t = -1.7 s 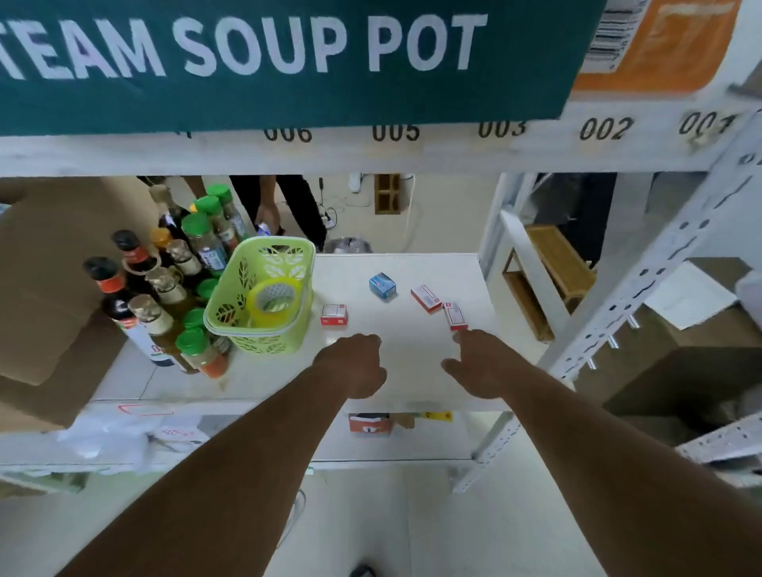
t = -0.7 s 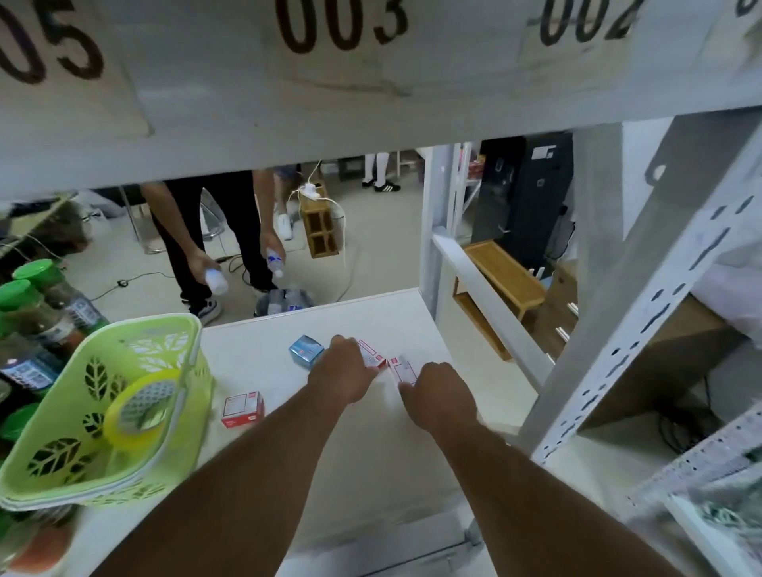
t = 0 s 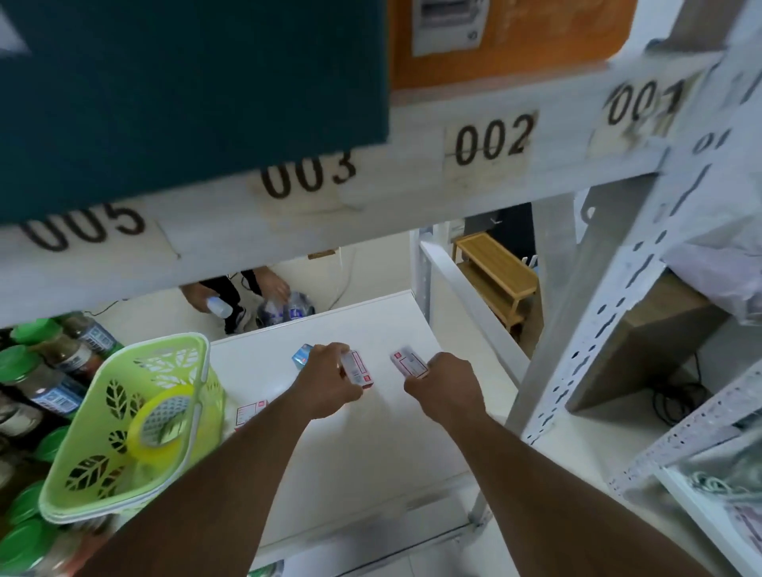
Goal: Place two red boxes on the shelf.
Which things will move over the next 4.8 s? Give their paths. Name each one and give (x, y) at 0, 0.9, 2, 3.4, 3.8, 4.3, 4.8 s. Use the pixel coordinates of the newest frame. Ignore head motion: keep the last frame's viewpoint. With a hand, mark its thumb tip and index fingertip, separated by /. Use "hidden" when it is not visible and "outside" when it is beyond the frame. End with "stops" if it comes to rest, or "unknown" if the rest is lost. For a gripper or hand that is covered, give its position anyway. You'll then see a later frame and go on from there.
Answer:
flat red and white box: (355, 369) (326, 400) outside hidden hidden hidden hidden
flat red and white box: (408, 363) (405, 389) outside hidden hidden hidden hidden
left hand: (366, 396)/(351, 354) (349, 420)/(350, 385) outside unknown
right hand: (407, 377)/(425, 372) (399, 415)/(427, 402) unknown

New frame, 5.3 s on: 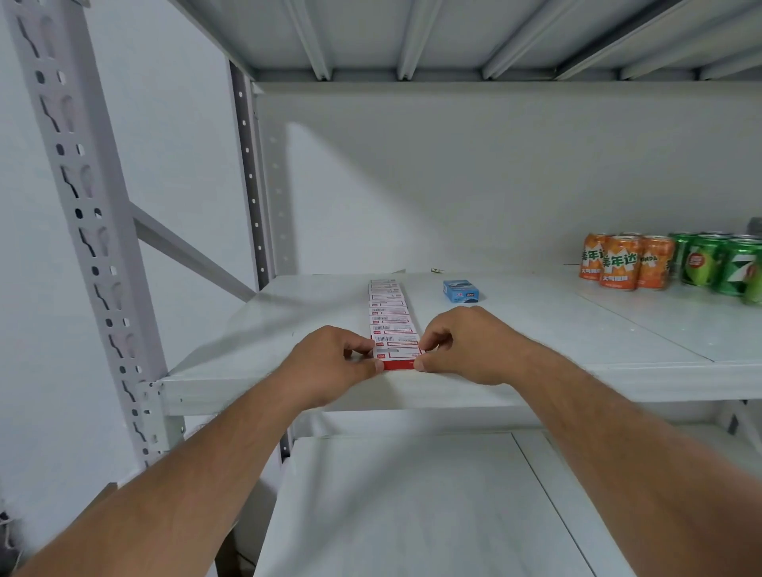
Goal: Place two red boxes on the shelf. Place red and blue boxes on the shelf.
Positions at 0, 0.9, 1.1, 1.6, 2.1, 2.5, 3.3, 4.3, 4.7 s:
left hand: (388, 360)/(391, 348) (375, 351)/(364, 323) (372, 360)/(351, 317) (400, 412)/(356, 359) outside/(375, 532) outside unknown
right hand: (413, 361)/(421, 354) (420, 352)/(425, 322) (422, 367)/(431, 326) (447, 440)/(435, 373) outside/(468, 528) outside unknown

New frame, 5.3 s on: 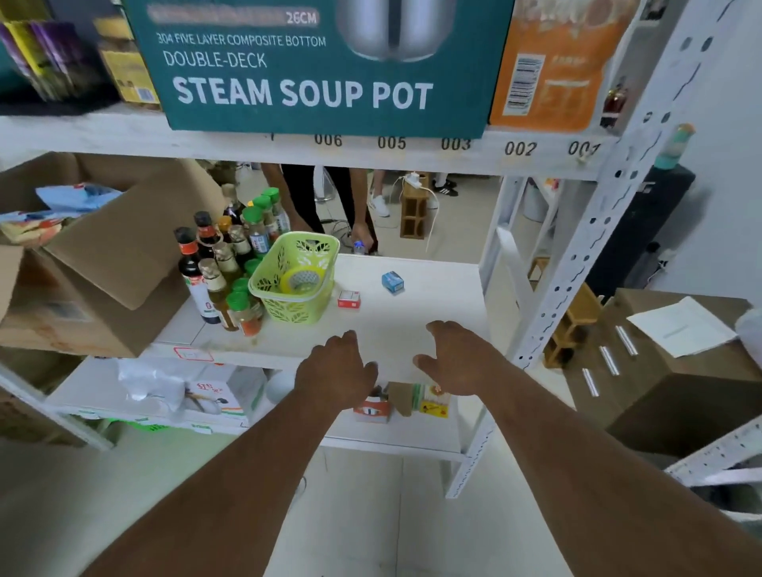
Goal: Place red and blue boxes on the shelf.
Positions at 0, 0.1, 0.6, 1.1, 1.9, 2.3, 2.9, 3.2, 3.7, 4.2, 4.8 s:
small thick red and white box: (349, 299) (349, 299) (349, 299) (349, 299) (367, 290) (378, 290) (479, 350) (611, 437) outside hidden hidden
small blue box: (393, 282) (393, 282) (393, 282) (393, 282) (397, 280) (416, 295) (534, 383) (707, 526) outside hidden hidden
left hand: (374, 359)/(351, 334) (375, 350)/(351, 329) (364, 313)/(341, 299) (365, 299)/(341, 287) (371, 294)/(359, 282) (376, 298)/(377, 277) (487, 365)/(500, 328) (632, 486)/(615, 434) outside unknown
right hand: (413, 354)/(428, 330) (413, 344)/(426, 323) (395, 307)/(412, 293) (388, 285)/(406, 281) (398, 283)/(407, 286) (410, 300)/(422, 304) (520, 390)/(535, 397) (688, 547)/(708, 553) unknown

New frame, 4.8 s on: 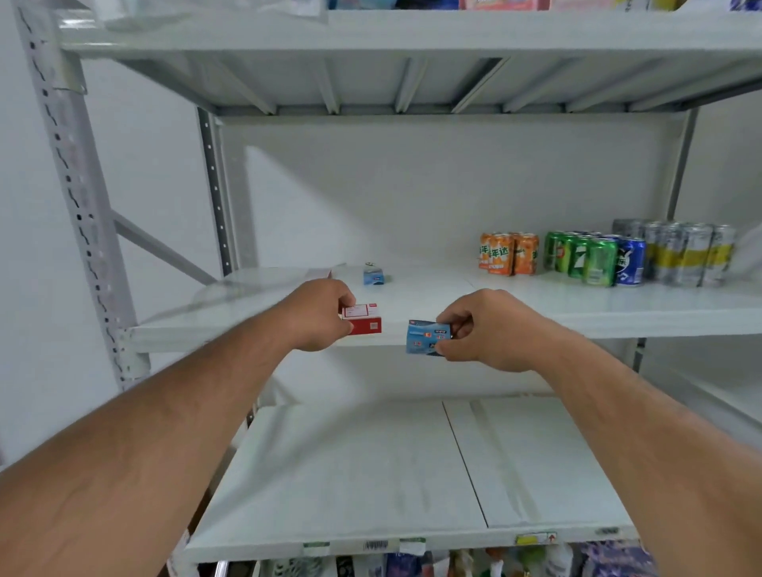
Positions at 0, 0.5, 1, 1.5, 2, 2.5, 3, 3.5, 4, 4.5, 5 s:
small thick red and white box: (362, 319) (373, 282) (373, 285) (375, 285) (375, 281) stops
small blue box: (427, 338) (416, 287) (400, 286) (384, 289) (380, 288) stops
left hand: (349, 325)/(352, 304) (365, 287)/(366, 275) (367, 286)/(367, 277) (367, 284)/(367, 278) (366, 282)/(368, 281) (368, 292)/(356, 288) (367, 288)/(359, 290) (366, 288)/(360, 288) (352, 279)/(343, 269) (349, 283)/(343, 272) (336, 282)/(327, 262)
right hand: (440, 346)/(435, 331) (422, 290)/(420, 281) (404, 289)/(402, 282) (389, 289)/(386, 283) (385, 288)/(383, 285) (384, 289)/(387, 280) (380, 289)/(380, 285) (381, 288)/(378, 278) (388, 282)/(389, 271) stops

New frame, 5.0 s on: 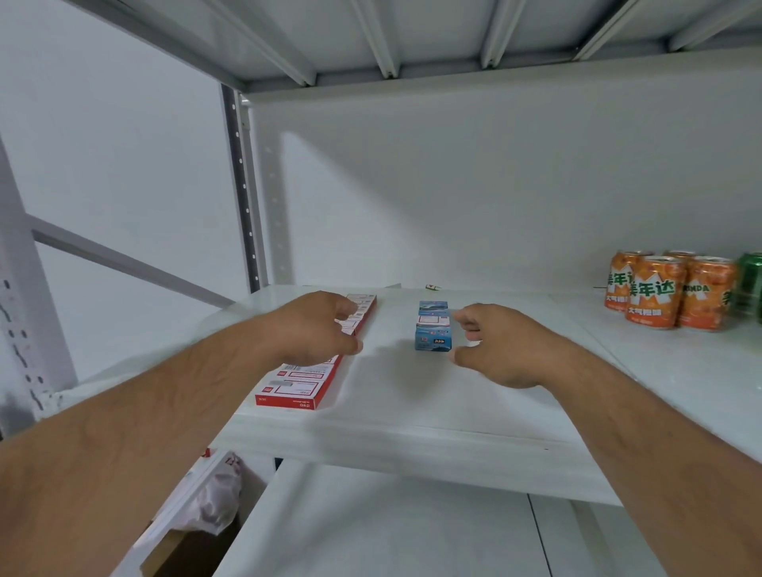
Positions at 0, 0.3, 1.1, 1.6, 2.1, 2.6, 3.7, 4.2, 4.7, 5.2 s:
left hand: (361, 343)/(355, 302) (332, 342)/(330, 298) (251, 402)/(269, 359) (267, 405)/(287, 370) (270, 410)/(295, 366) (269, 404)/(283, 375) (263, 388)/(281, 348) (340, 362)/(348, 312) (416, 348)/(410, 317) (425, 341)/(418, 340)
right hand: (451, 349)/(447, 323) (427, 358)/(436, 338) (274, 396)/(311, 362) (286, 407)/(304, 384) (291, 406)/(313, 364) (294, 399)/(309, 376) (298, 385)/(318, 355) (383, 373)/(418, 326) (444, 348)/(460, 326) (452, 341)/(451, 336)

